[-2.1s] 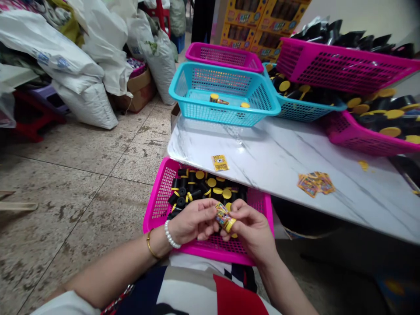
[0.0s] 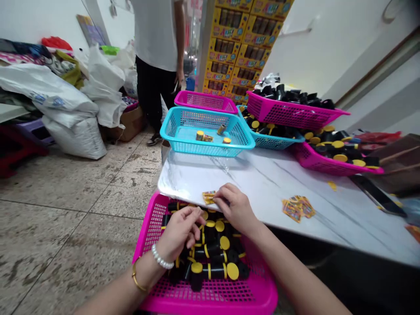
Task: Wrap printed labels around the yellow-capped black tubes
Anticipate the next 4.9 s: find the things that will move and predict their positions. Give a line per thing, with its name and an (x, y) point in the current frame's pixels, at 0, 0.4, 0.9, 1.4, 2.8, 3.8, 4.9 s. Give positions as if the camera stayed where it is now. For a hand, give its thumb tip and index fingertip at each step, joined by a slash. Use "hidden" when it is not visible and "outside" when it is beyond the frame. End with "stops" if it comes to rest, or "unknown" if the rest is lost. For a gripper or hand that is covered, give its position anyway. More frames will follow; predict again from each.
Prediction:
printed yellow label sleeve: (209, 198) (214, 242) (210, 253) (208, 247) (200, 244) (197, 245) (207, 246)
yellow-capped black tube: hidden hidden hidden hidden (219, 247) (209, 247) (212, 248)
left hand: (204, 210)/(203, 216) (209, 239)/(215, 237) (197, 247)/(204, 248) (197, 245)/(200, 250) (199, 235)/(195, 238) (206, 254)/(206, 240) (209, 245)/(209, 243)
right hand: (216, 201)/(213, 204) (227, 232)/(221, 237) (220, 239)/(215, 254) (210, 243)/(211, 258) (222, 250)/(218, 241) (211, 258)/(209, 240) (212, 252)/(211, 244)

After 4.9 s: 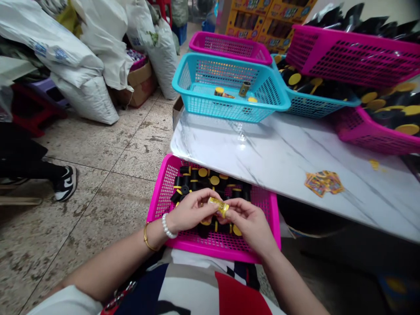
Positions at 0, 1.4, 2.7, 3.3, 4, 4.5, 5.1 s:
printed yellow label sleeve: (219, 206) (225, 211) (237, 88) stops
yellow-capped black tube: (222, 208) (226, 212) (236, 90) stops
printed yellow label sleeve: hidden hidden (241, 199) (221, 215) (211, 196) (218, 205) (211, 199)
printed yellow label sleeve: hidden hidden hidden (227, 204) (268, 165) stops
left hand: (223, 204)/(222, 202) (223, 196)/(222, 211) (235, 202)/(234, 208) (216, 198)/(214, 204) (210, 184)/(207, 190) (206, 193)/(208, 204) (210, 201)/(208, 202)
right hand: (224, 210)/(223, 204) (228, 220)/(224, 218) (249, 205)/(243, 203) (226, 204)/(227, 219) (272, 161)/(282, 153) (225, 200)/(225, 214) (216, 203)/(213, 212)

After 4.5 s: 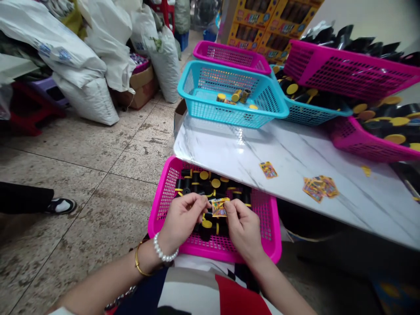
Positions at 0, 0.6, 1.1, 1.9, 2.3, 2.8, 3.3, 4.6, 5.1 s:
printed yellow label sleeve: (219, 207) (212, 201) (199, 204) (212, 203) (210, 202) (207, 209) (208, 209) (214, 211) (210, 209)
yellow-capped black tube: hidden hidden hidden (224, 208) (222, 208) (221, 211) (220, 211) (217, 212) (213, 209)
left hand: (209, 195)/(210, 206) (213, 203)/(210, 204) (198, 198)/(195, 204) (211, 196)/(208, 197) (212, 202)/(212, 194) (219, 210)/(220, 204) (218, 206)/(222, 205) (220, 215)/(222, 205) (217, 212)/(219, 206)
right hand: (227, 202)/(226, 216) (218, 205)/(215, 214) (205, 238)/(204, 225) (223, 210)/(225, 201) (222, 214)/(224, 201) (230, 219)/(228, 208) (232, 219)/(227, 210) (223, 219)/(225, 208) (217, 217)/(219, 208)

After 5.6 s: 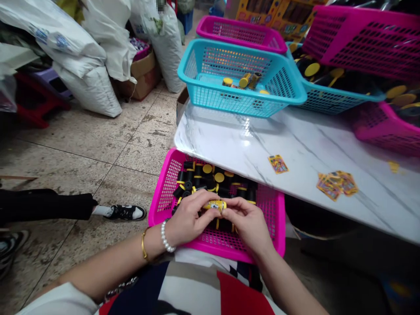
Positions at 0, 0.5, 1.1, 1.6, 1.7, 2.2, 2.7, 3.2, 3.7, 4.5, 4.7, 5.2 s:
printed yellow label sleeve: (215, 206) (221, 215) (224, 213) (222, 217) (221, 215) (220, 208) (220, 214) (219, 214) (271, 91) (237, 86) stops
yellow-capped black tube: (217, 206) (223, 217) (226, 215) (223, 219) (221, 218) (221, 210) (221, 215) (220, 215) (269, 91) (237, 86) stops
printed yellow label sleeve: (278, 164) (278, 164) (278, 164) (278, 164) (278, 164) (278, 164) (278, 164) (278, 164) (278, 164) (228, 194) (221, 204) (214, 208)
left hand: (217, 210)/(222, 202) (220, 206)/(220, 215) (221, 200)/(223, 214) (221, 203)/(221, 216) (221, 202)/(217, 216) (224, 203)/(217, 213) (222, 200)/(220, 220) (216, 196)/(222, 215) (204, 193)/(213, 203) (232, 201)/(228, 199) (220, 203)/(218, 202) (207, 206)/(208, 211)
right hand: (220, 212)/(222, 204) (227, 217)/(227, 215) (230, 217)/(228, 212) (228, 222)/(228, 221) (227, 220)/(226, 219) (224, 216)/(226, 215) (223, 213)/(224, 210) (216, 223)/(212, 203) (285, 95)/(286, 83) (238, 203)/(235, 195) (226, 204)/(226, 202) (219, 209)/(217, 216)

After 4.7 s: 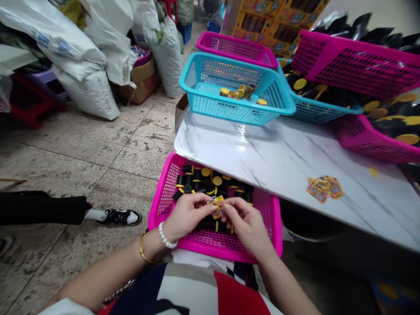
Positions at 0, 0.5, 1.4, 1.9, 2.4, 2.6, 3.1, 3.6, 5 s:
printed yellow label sleeve: (218, 207) (213, 210) (198, 201) (205, 200) (208, 201) (210, 201) (211, 201) (211, 212) (213, 209)
yellow-capped black tube: hidden hidden (225, 201) (220, 205) (224, 207) (225, 205) (225, 204) (216, 214) (216, 211)
left hand: (218, 205)/(215, 204) (205, 207)/(206, 213) (195, 195)/(195, 198) (204, 196)/(202, 198) (205, 196)/(204, 197) (206, 196)/(204, 199) (198, 194)/(199, 192) (217, 214)/(218, 205) (216, 211)/(217, 205)
right hand: (224, 206)/(223, 205) (217, 211)/(214, 218) (224, 204)/(226, 193) (223, 213)/(224, 203) (225, 209)/(225, 204) (224, 209)/(228, 204) (223, 210)/(227, 200) (221, 218)/(216, 202) (220, 214)/(219, 206)

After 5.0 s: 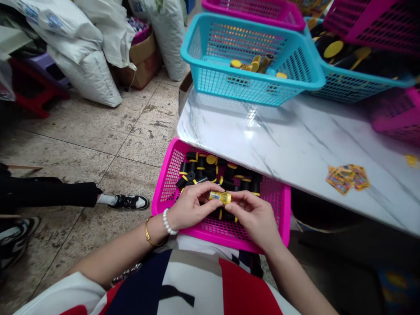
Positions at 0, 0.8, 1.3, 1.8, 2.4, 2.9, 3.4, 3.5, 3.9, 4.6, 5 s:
printed yellow label sleeve: (219, 198) (230, 207) (227, 207) (259, 90) (276, 66) stops
yellow-capped black tube: (222, 199) (232, 208) (228, 209) (259, 92) (276, 66) stops
printed yellow label sleeve: hidden hidden hidden hidden hidden (244, 197) (236, 203) (234, 202) (245, 189) (232, 182) (227, 184)
printed yellow label sleeve: hidden hidden hidden hidden hidden (244, 191) (241, 188) (239, 187) (248, 179) (333, 171) (337, 172)
left hand: (223, 201)/(224, 194) (230, 196)/(223, 206) (227, 188)/(222, 205) (228, 154)/(235, 163) (238, 206)/(230, 208) (247, 188)/(240, 193) (233, 190)/(230, 195) (232, 191)/(229, 194) (249, 179)/(241, 178) (239, 179)/(231, 186) (233, 180)/(227, 186)
right hand: (227, 204)/(227, 195) (235, 208)/(236, 208) (232, 209)/(228, 206) (289, 83)/(297, 57) (353, 187)/(348, 191) (250, 204)/(248, 198) (245, 192)/(250, 211) (244, 194)/(249, 212) (253, 183)/(254, 199) (342, 169)/(348, 177) (354, 166)/(355, 165)

